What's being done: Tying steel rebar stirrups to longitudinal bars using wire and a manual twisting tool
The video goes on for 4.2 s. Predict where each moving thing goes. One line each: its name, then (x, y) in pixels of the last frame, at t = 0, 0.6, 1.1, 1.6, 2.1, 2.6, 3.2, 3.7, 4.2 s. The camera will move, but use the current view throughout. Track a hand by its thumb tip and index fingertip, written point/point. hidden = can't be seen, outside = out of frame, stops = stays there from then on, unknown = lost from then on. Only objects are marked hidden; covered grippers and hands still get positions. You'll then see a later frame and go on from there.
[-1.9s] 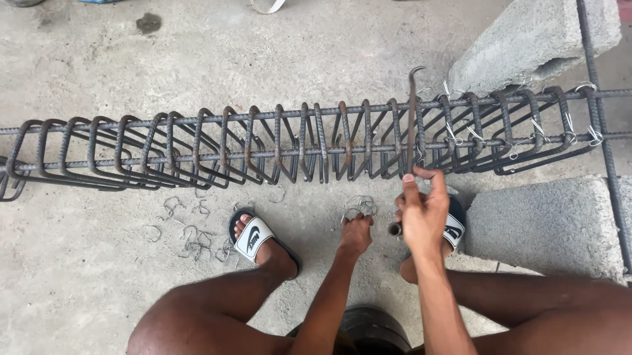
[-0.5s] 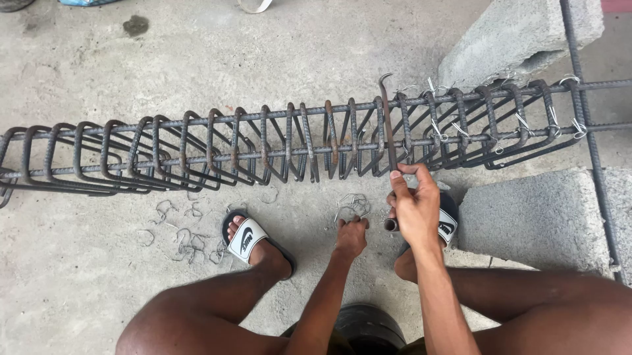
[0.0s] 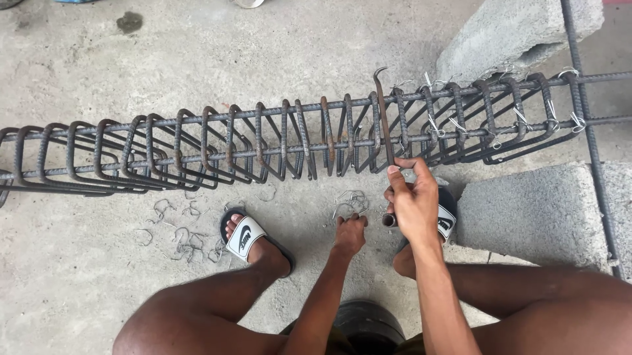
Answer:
hooked steel wire-twisting tool with T-handle: (387, 143) (390, 142) (606, 212) (589, 188) (577, 171) (581, 159) stops
short piece of tie wire: hidden hidden hidden (342, 206) (383, 225) (355, 148) (360, 166) (360, 169) (359, 174)
left hand: (360, 230)/(365, 226) (358, 230)/(363, 226) (347, 221)/(349, 220) (341, 226)/(342, 227) (376, 229)/(385, 225) (363, 158)/(373, 140) (350, 167)/(362, 185) (349, 175)/(353, 189) (345, 187)/(351, 181)
right hand: (394, 170)/(392, 162) (396, 170)/(395, 161) (573, 232)/(587, 218) unknown

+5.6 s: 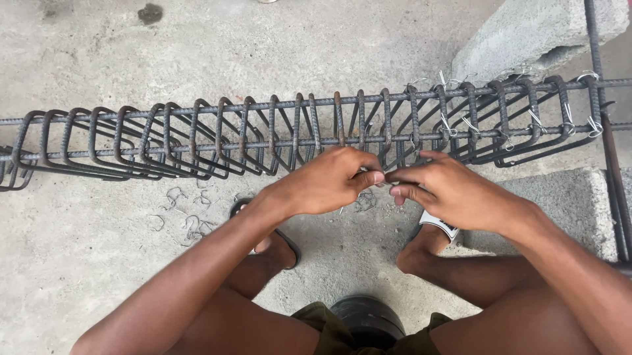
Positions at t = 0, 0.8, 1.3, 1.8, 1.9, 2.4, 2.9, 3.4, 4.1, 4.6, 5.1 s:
short piece of tie wire: (384, 182) (389, 177) (389, 186) (386, 175) (386, 173) (381, 177) (382, 173) (382, 166) (383, 167) (395, 166) (408, 139)
left hand: (371, 178)/(377, 181) (377, 174)/(369, 185) (372, 181)/(366, 185) (371, 173)/(372, 175) (371, 172)/(371, 174) (366, 174)/(370, 175) (367, 171)/(368, 173) (368, 163)/(365, 169) (366, 161)/(374, 178) (387, 167)/(374, 196) (394, 132)/(370, 161)
right hand: (400, 192)/(397, 201) (408, 189)/(406, 197) (397, 183)/(422, 215) (395, 168)/(386, 202) (392, 171)/(384, 201) (388, 175)/(394, 207) (387, 176)/(394, 200) (394, 173)/(392, 176) (411, 171)/(402, 171) (431, 167)/(415, 166) (433, 153)/(425, 153)

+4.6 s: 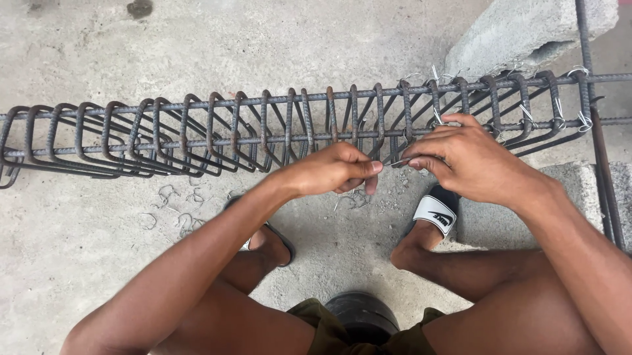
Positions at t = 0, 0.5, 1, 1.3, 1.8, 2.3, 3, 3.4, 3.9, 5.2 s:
short piece of tie wire: (389, 164) (402, 136) (405, 140) (401, 138) (411, 143) (435, 124) (440, 124) (443, 120) (495, 90) (412, 106)
left hand: (381, 164)/(368, 193) (388, 129)/(364, 158) (395, 134)/(365, 165) (389, 131)/(363, 163) (399, 140)/(388, 161) (427, 116)/(415, 148) (430, 111)/(420, 141) (425, 108)/(421, 140) (425, 159)/(416, 112) (396, 101)/(386, 117)
right hand: (425, 164)/(409, 163) (427, 150)/(419, 150) (428, 151)/(424, 150) (425, 148)/(423, 160) (447, 149)/(439, 157) (458, 135)/(457, 141) (458, 130)/(453, 134) (465, 136)/(457, 131) (507, 112)/(491, 103) (430, 120)/(422, 122)

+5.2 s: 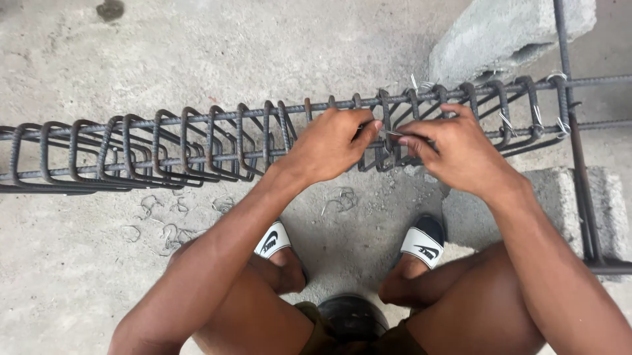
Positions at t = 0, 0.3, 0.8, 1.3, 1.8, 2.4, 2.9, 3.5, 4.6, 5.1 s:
short piece of tie wire: (391, 133) (391, 137) (388, 133) (393, 130) (402, 129) (382, 125) (383, 124) (387, 110) (428, 96) (410, 125)
left hand: (374, 132)/(365, 145) (374, 131)/(372, 146) (368, 123)/(364, 159) (380, 127)/(361, 159) (388, 129)/(377, 163) (377, 114)/(366, 148) (377, 115)/(374, 150) (358, 92)/(346, 130) (351, 80)/(344, 108) (343, 93)/(341, 99)
right hand: (409, 145)/(402, 146) (410, 146)/(403, 148) (406, 142)/(398, 140) (419, 139)/(411, 134) (431, 129)/(421, 127) (390, 125)/(408, 129) (399, 120)/(408, 132) (410, 129)/(407, 117) (445, 99)/(442, 95) (418, 127)/(424, 121)

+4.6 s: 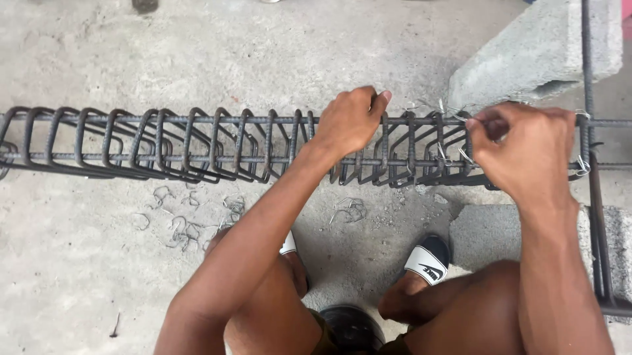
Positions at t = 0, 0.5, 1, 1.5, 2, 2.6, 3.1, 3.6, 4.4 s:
short piece of tie wire: (460, 119) (437, 146) (402, 129) (403, 128) (395, 136) (393, 135) (392, 132) (382, 123) (384, 128)
left hand: (385, 96)/(374, 122) (372, 107)/(370, 112) (372, 116)/(366, 123) (372, 118)/(372, 120) (371, 112)/(367, 115) (366, 103)/(370, 102) (368, 115)/(375, 111) (376, 105)/(376, 105) (372, 107)/(375, 110)
right hand: (478, 124)/(476, 120) (446, 148)/(452, 143) (406, 138)/(416, 144) (410, 137)/(416, 141) (401, 145)/(406, 145) (398, 146)/(408, 150) (403, 140)/(406, 140) (404, 137)/(409, 133) (399, 131)/(402, 128)

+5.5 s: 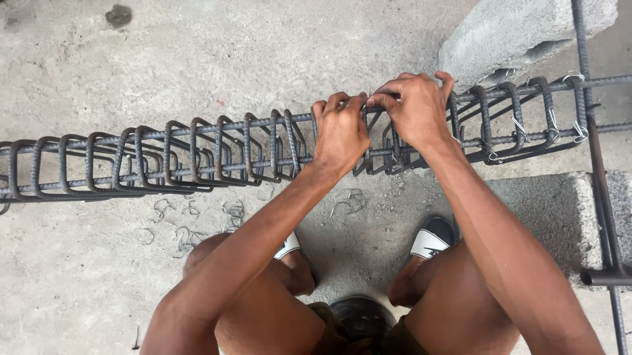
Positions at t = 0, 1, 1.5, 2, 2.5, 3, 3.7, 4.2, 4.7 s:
hooked steel wire-twisting tool with T-handle: (600, 187) (600, 187) (606, 203) (606, 207) (604, 205) (601, 203) (597, 202) (609, 189) (458, 188)
left hand: (359, 115)/(365, 100) (364, 95)/(363, 88) (357, 90)/(359, 84) (369, 83)/(359, 78) (364, 81)/(355, 77) (367, 80)/(356, 78) (369, 89)/(357, 89) (368, 95)/(357, 95) (364, 103)/(361, 99)
right hand: (371, 99)/(375, 100) (593, 183)/(610, 182) (609, 217)/(619, 205) (611, 213)/(622, 202) (605, 211)/(616, 201) (604, 210)/(616, 201) (600, 211)/(611, 205) (606, 213)/(610, 194) (477, 185)/(487, 188)

